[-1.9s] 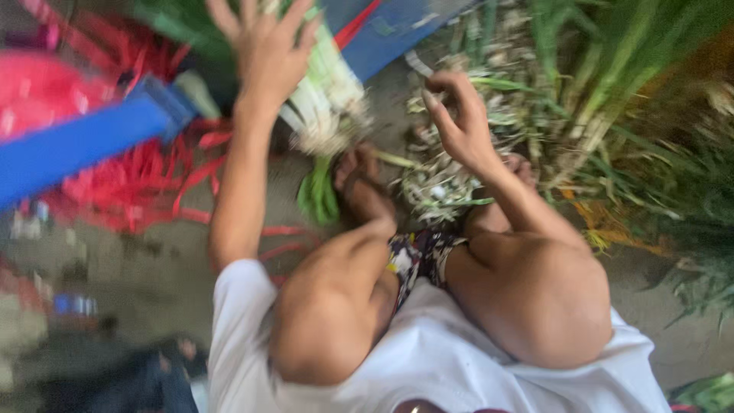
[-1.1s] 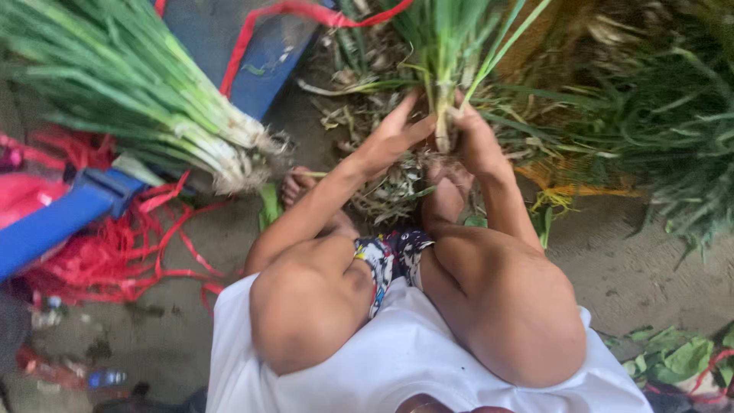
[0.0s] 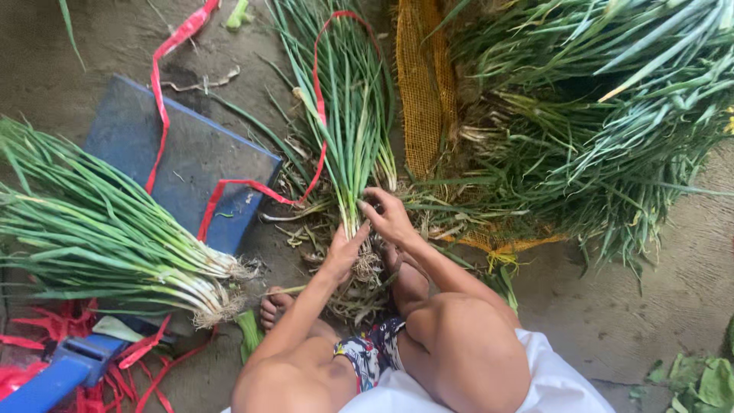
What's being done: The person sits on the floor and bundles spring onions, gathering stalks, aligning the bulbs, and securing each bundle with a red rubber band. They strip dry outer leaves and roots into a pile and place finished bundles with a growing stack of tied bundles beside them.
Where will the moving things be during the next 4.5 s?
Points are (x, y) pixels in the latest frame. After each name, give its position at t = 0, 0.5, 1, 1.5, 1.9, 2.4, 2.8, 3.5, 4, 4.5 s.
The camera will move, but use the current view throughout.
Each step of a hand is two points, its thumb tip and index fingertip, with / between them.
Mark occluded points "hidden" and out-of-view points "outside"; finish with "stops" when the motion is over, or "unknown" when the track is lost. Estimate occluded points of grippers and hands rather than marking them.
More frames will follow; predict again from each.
spring onion bunch with white stems: (350, 155) (347, 155) (335, 170) (341, 178) (337, 180) (342, 179) (338, 184) (340, 187) (335, 193) (335, 193)
left hand: (366, 224)/(364, 210) (339, 213)/(356, 213) (344, 210)/(352, 208) (331, 210)/(349, 212) (345, 218)/(346, 208) (363, 235)/(365, 223) (356, 236)/(356, 224) (356, 235)/(353, 220) (352, 245)/(351, 228) (349, 240)/(343, 229)
right hand: (361, 205)/(363, 192) (357, 212)/(357, 207) (385, 205)/(384, 205) (452, 142)/(459, 124) (350, 220)/(356, 224) (378, 175)/(382, 187) (461, 115)/(472, 97) (371, 229)/(362, 211) (403, 205)/(393, 203) (413, 155)/(403, 162)

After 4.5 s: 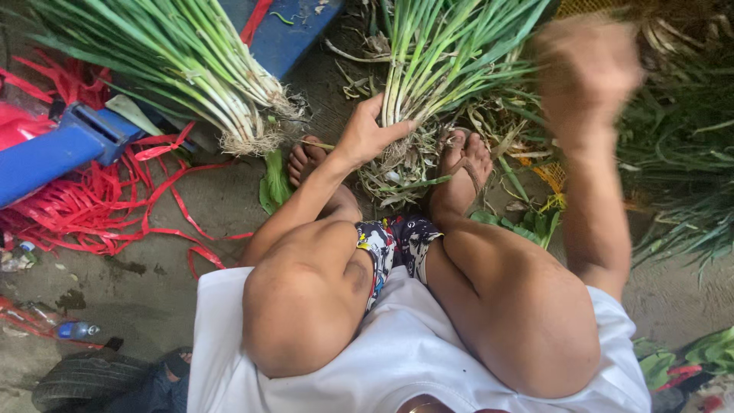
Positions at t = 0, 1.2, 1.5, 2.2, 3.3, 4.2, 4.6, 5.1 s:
spring onion bunch with white stems: (430, 57) (453, 66) (417, 71) (428, 64) (441, 47) (450, 61) (481, 61) (529, 27)
left hand: (414, 124)/(412, 106) (421, 147)/(416, 107) (389, 144)/(379, 107) (396, 131)/(397, 113) (403, 130)/(398, 106) (393, 108)/(406, 101) (422, 120)/(440, 118) (444, 141)/(446, 138)
right hand: (565, 45)/(545, 50) (464, 138)/(454, 129) (574, 58)/(575, 58) (414, 115)/(420, 107) (459, 111)/(460, 107) (421, 242)/(406, 238) (467, 198)/(432, 181) (480, 65)/(470, 40)

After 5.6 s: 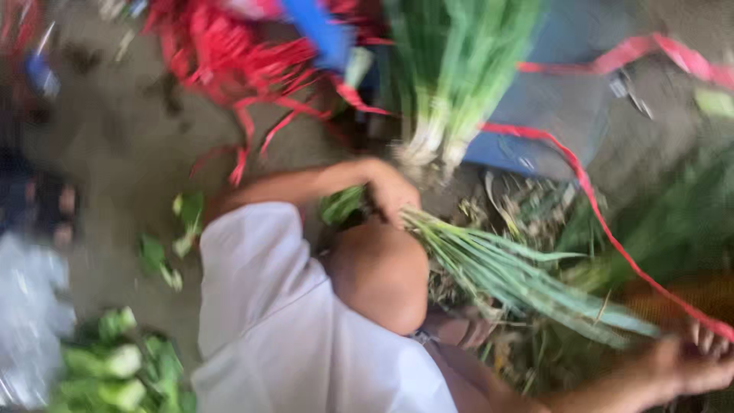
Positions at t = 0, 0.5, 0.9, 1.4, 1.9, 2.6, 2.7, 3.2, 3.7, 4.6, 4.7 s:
spring onion bunch with white stems: (505, 270) (566, 223) (555, 210) (601, 196) (604, 222) (527, 270) (528, 265) (529, 272) (535, 273) (541, 271) (545, 271)
small spring onion bunch: (654, 235) (654, 235) (595, 306) (725, 392) outside (563, 307) (566, 303) (552, 301) hidden hidden hidden
long red plastic ribbon: (596, 212) (638, 249) stops
left hand: (400, 238)/(402, 231) (582, 209)/(576, 230) (559, 232)/(572, 233) (580, 224)/(591, 230) (583, 305)/(590, 283) (508, 316)/(516, 302) (504, 312)/(513, 297) (498, 307)/(508, 294) (507, 303)/(508, 300) (502, 289)/(490, 278) (505, 291)/(498, 283)
right hand: outside/(733, 347) (570, 357)/(577, 354) (548, 311)/(573, 326) outside outside (525, 327)/(541, 323) (521, 324)/(544, 317) (487, 342)/(486, 339) (548, 314)/(550, 298) (458, 341)/(460, 335) (448, 351)/(448, 344)

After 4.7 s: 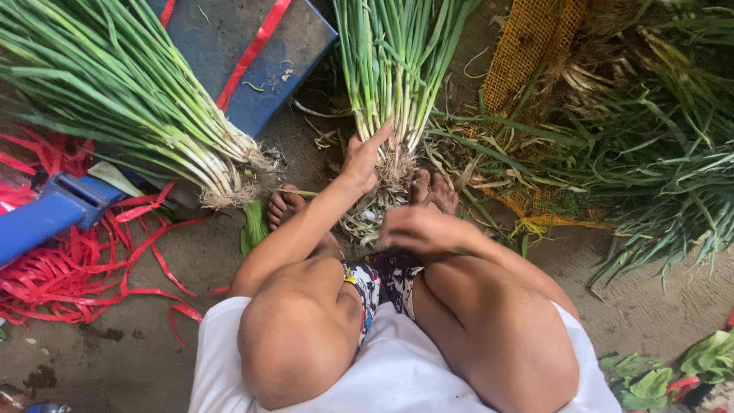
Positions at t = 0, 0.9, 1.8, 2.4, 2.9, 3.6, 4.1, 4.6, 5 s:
spring onion bunch with white stems: (392, 69) (387, 56) (395, 76) (379, 77) (389, 92) (385, 95) (384, 88) (388, 74) (447, 25)
left hand: (390, 126)/(386, 123) (394, 129)/(397, 120) (390, 128)/(393, 125) (403, 143)/(406, 138) (392, 154)/(410, 153) (386, 147)/(406, 144) (393, 148)/(404, 141) (422, 171)/(422, 153) (381, 147)/(381, 115)
right hand: (398, 229)/(391, 225) (404, 68)/(411, 66) (434, 179)/(424, 177) (464, 131)/(494, 95) (438, 107)/(435, 94) (413, 228)/(408, 221) (415, 107)/(416, 103) (395, 137)/(411, 97) (484, 102)/(469, 69)

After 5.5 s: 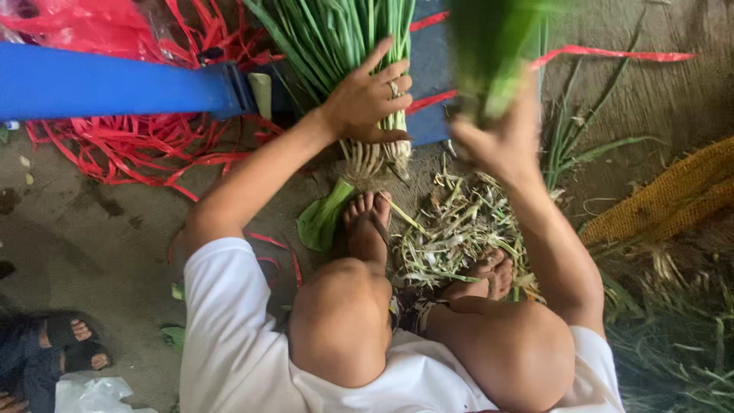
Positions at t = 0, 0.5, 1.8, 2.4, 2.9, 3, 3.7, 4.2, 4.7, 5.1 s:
spring onion bunch with white stems: (499, 52) (421, 62) (430, 111) stops
large untrimmed spring onion bunch: hidden hidden outside outside (549, 409) (530, 381) (513, 348) (527, 321) (649, 346) (582, 213)
left hand: (412, 132)/(409, 98) (414, 132)/(438, 104) (463, 175)/(489, 148) (449, 220)/(469, 195) (467, 277)/(483, 258) (445, 297)/(456, 284) (493, 398)/(463, 371) (508, 386)/(507, 374) (563, 346)/(579, 307) (584, 202)/(547, 128)
right hand: (468, 124)/(499, 81) (410, 135)/(454, 92) outside outside (519, 355)/(516, 337) (522, 325)/(517, 305) (572, 389)/(571, 392) (507, 379)/(516, 365) (646, 406)/(658, 368) (663, 249)/(685, 254)

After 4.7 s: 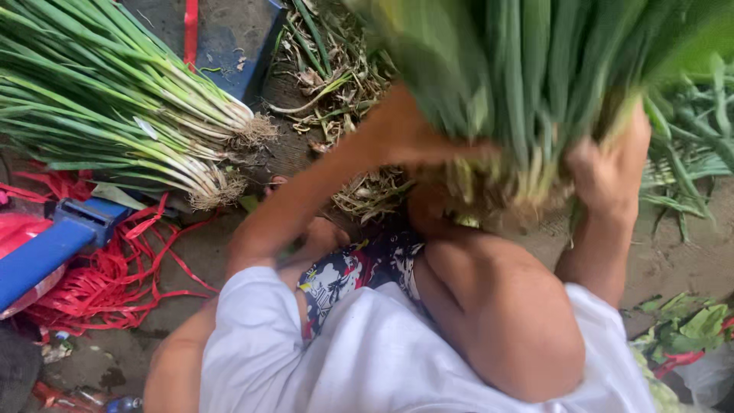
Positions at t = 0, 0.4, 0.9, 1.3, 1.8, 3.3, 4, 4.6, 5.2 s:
large untrimmed spring onion bunch: (516, 92) (405, 11) (390, 24) stops
handful of untrimmed spring onions: hidden outside outside outside (313, 21) (354, 8) (366, 0) outside outside
left hand: (476, 159)/(477, 104) outside (482, 29)/outside (408, 26)/(417, 3) (338, 80)/(345, 46) (380, 76)/(374, 54) (371, 71)/(375, 61) (363, 72)/(375, 59) (397, 58)/(402, 75)
right hand: (579, 148)/(591, 92) outside (508, 36)/(487, 35) (461, 21)/(459, 13) outside (393, 11)/outside (401, 55)/(398, 46) (395, 122)/(388, 114) (407, 94)/(403, 86)

